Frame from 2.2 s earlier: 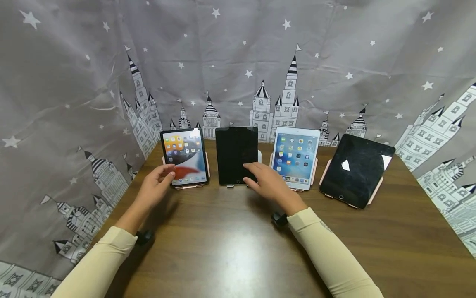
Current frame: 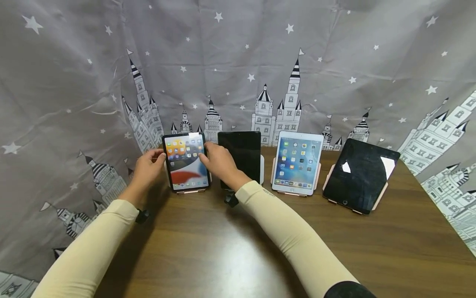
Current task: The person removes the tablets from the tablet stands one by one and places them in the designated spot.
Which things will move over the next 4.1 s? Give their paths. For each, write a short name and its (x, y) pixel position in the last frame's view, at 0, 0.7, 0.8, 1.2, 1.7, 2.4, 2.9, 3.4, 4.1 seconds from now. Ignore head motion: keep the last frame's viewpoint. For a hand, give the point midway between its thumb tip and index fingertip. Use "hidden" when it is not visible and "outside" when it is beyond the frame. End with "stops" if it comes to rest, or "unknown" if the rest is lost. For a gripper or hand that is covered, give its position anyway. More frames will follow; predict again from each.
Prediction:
black-bezel tablet with colorful lit screen: (187, 161) (187, 161) (188, 162) (187, 162) (186, 163) (185, 163) (183, 163) (184, 174) (182, 193)
left hand: (163, 152) (163, 149) (163, 149) (162, 151) (162, 152) (161, 154) (158, 154) (159, 160) (161, 176)
right hand: (202, 152) (204, 150) (203, 150) (204, 151) (204, 147) (203, 148) (202, 146) (205, 158) (203, 174)

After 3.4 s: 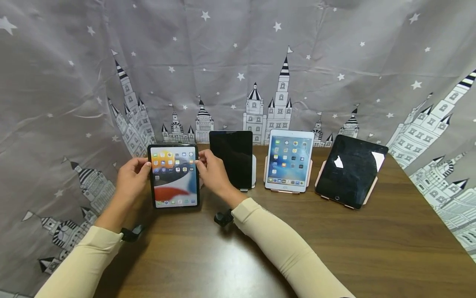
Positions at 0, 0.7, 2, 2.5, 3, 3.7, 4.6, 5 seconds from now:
black-bezel tablet with colorful lit screen: (175, 176) (174, 195) (171, 223) (170, 229) (170, 231) stops
left hand: (149, 163) (151, 179) (151, 205) (152, 212) (153, 215) stops
right hand: (196, 159) (195, 176) (195, 204) (194, 210) (196, 214) stops

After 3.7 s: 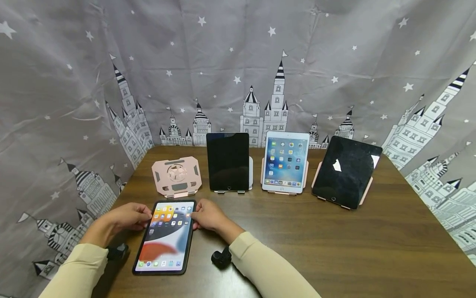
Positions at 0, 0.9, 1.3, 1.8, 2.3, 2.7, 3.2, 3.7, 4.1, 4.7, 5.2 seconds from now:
left hand: (149, 219) (150, 219) (150, 219) (150, 219) (151, 219) (152, 217) (172, 189) (199, 159) (204, 150) (206, 147) (208, 147)
right hand: (193, 216) (193, 217) (194, 217) (194, 217) (194, 217) (194, 215) (224, 183) (252, 158) (254, 148) (250, 145) (249, 145)

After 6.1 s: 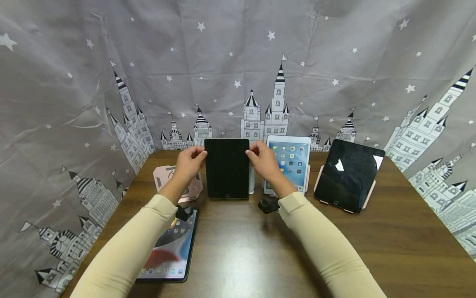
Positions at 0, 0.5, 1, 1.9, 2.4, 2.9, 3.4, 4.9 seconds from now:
black tablet with dark screen: (227, 169) (225, 176) (222, 189) (219, 204) (216, 213) (216, 220) (216, 228) (218, 236)
left hand: (206, 152) (204, 158) (200, 171) (198, 184) (197, 191) (195, 200) (196, 206) (198, 216)
right hand: (249, 152) (247, 159) (243, 169) (241, 183) (240, 190) (239, 196) (239, 205) (241, 214)

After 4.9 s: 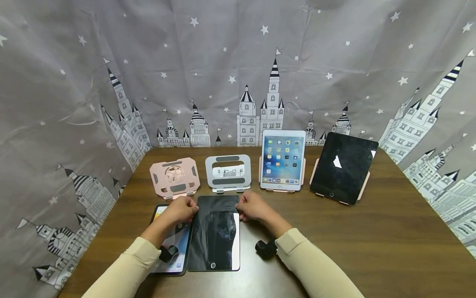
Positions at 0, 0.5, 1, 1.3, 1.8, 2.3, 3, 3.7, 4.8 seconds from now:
left hand: (196, 212) (195, 211) (195, 212) (196, 212) (196, 213) (195, 214) (195, 213) (202, 208) (255, 162)
right hand: (238, 209) (239, 209) (238, 209) (238, 209) (238, 210) (238, 211) (238, 211) (245, 203) (295, 168)

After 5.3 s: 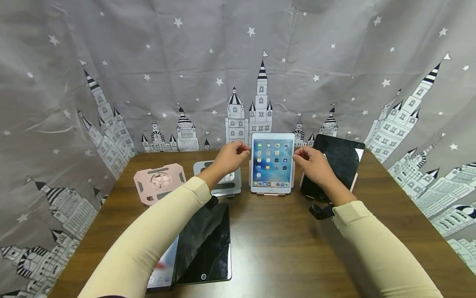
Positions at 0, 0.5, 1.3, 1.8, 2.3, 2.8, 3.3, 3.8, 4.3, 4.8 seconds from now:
white tablet with blue lit screen: (272, 163) (272, 163) (272, 163) (272, 162) (272, 163) (269, 168) (266, 177) (261, 188) (257, 196) (255, 206)
left hand: (250, 152) (251, 144) (253, 145) (253, 147) (252, 146) (249, 150) (245, 158) (238, 170) (234, 176) (231, 187)
right hand: (295, 157) (298, 149) (295, 148) (296, 149) (296, 150) (294, 151) (290, 160) (283, 170) (280, 176) (277, 186)

